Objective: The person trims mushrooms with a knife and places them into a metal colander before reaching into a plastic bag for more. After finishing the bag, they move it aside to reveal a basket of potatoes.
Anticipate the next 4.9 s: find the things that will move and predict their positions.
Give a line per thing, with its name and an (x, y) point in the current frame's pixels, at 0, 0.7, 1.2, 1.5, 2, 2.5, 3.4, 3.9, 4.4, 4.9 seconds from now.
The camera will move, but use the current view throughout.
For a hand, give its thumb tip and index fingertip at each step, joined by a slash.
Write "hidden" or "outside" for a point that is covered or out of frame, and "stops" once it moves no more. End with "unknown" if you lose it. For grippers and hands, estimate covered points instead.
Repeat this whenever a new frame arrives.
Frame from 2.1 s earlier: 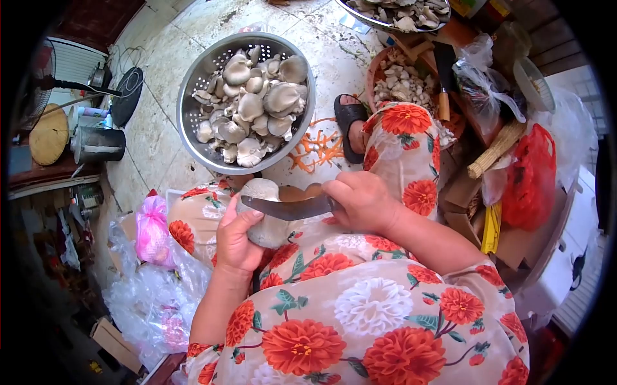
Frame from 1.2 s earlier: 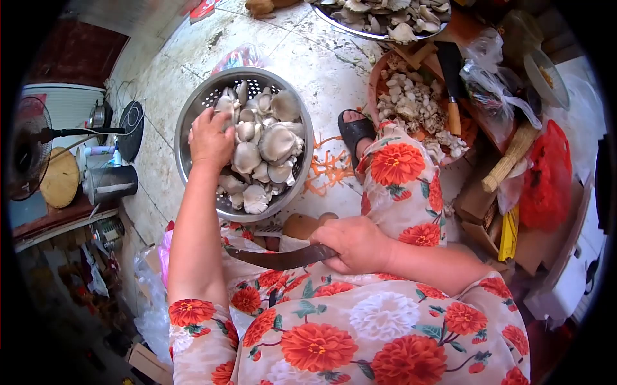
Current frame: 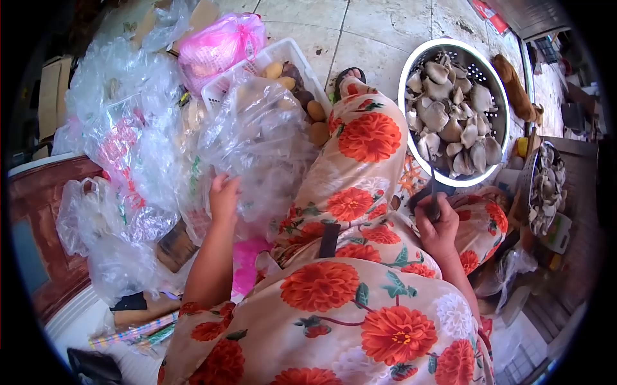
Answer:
curved knife with wooden handle: (433, 188) (329, 74) (366, 81) (377, 76) (400, 72) (400, 69) (326, 76) (308, 89) (326, 92) (325, 96)
clear plastic bag: (260, 149) (259, 151) (292, 156) (294, 157) (313, 151) (315, 148) (248, 176) (194, 218) (182, 224) (173, 220)
oyster mushroom cluster with white stem: hidden (253, 157) (253, 157) (253, 157) (265, 153) (267, 157) (167, 120) (185, 148) (150, 160) (142, 196)
left hand: (233, 178)/(224, 173) (341, 155)/(333, 102) (282, 146)/(281, 133) (316, 180)/(316, 172) (294, 154)/(289, 152) (292, 145)/(288, 146) (176, 120)/(176, 114) (194, 151)/(200, 137) (147, 164)/(145, 160) (147, 193)/(146, 192)
right hand: (420, 210)/(424, 205) (332, 122)/(345, 107) (356, 128)/(360, 127) (364, 121)/(366, 116) (382, 117)/(378, 111) (383, 117)/(381, 108) (323, 116)/(324, 106) (315, 136)/(312, 125) (329, 144)/(326, 126) (330, 146)/(327, 128)

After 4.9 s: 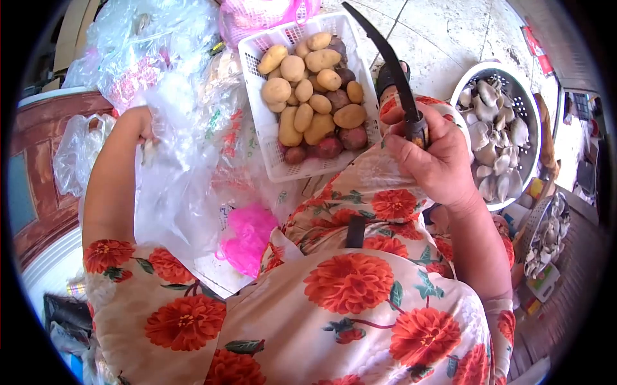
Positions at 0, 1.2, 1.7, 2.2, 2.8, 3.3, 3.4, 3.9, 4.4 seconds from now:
curved knife with wooden handle: (402, 87) (502, 138) (493, 184) (492, 182) (485, 181) (499, 178) (506, 182) (501, 177) (497, 176)
clear plastic bag: (178, 173) (237, 158) (237, 158) (237, 158) (237, 158) (237, 158) (237, 158) hidden hidden
oyster mushroom cluster with white stem: (151, 142) (449, 27) (520, 160) (514, 162) (508, 161) (513, 160) (514, 149) (528, 158) (526, 163)
left hand: (157, 140)/(156, 139) (424, 24)/outside (501, 145)/(509, 134) (495, 147)/(505, 137) (488, 145)/(501, 138) (494, 147)/(505, 138) (503, 139)/(507, 126) (519, 143)/(517, 135) (515, 147)/(514, 143)
right hand: (394, 141)/(394, 120) (475, 176)/(477, 165) (477, 211)/(479, 205) (475, 211)/(476, 204) (473, 211)/(471, 204) (485, 203)/(480, 199) (489, 199)/(483, 197) (488, 195)/(484, 191) (485, 195)/(483, 191)

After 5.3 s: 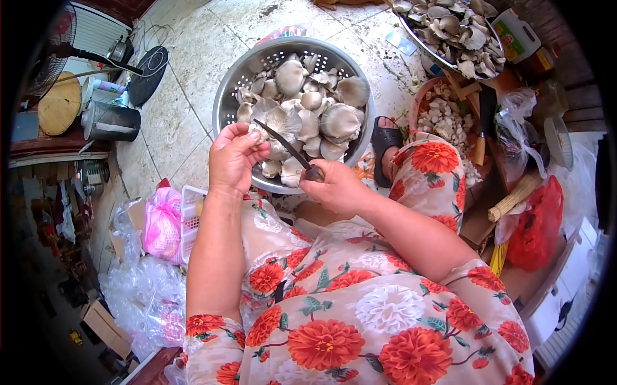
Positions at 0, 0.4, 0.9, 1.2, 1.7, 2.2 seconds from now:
curved knife with wooden handle: (292, 151) (292, 149) (293, 155) (295, 131) (326, 134) (518, 144)
oyster mushroom cluster with white stem: (272, 123) (271, 125) (286, 132) (259, 135) (282, 116) hidden
left hand: (255, 132)/(249, 126) (260, 132)/(255, 127) (271, 141)/(271, 133) (254, 135)/(252, 128) (271, 124)/(273, 104) (373, 139)/(376, 112)
right hand: (303, 186)/(307, 185) (301, 185)/(304, 186) (294, 182)/(295, 183) (296, 168)/(298, 167) (323, 173)/(326, 164) (497, 176)/(499, 162)

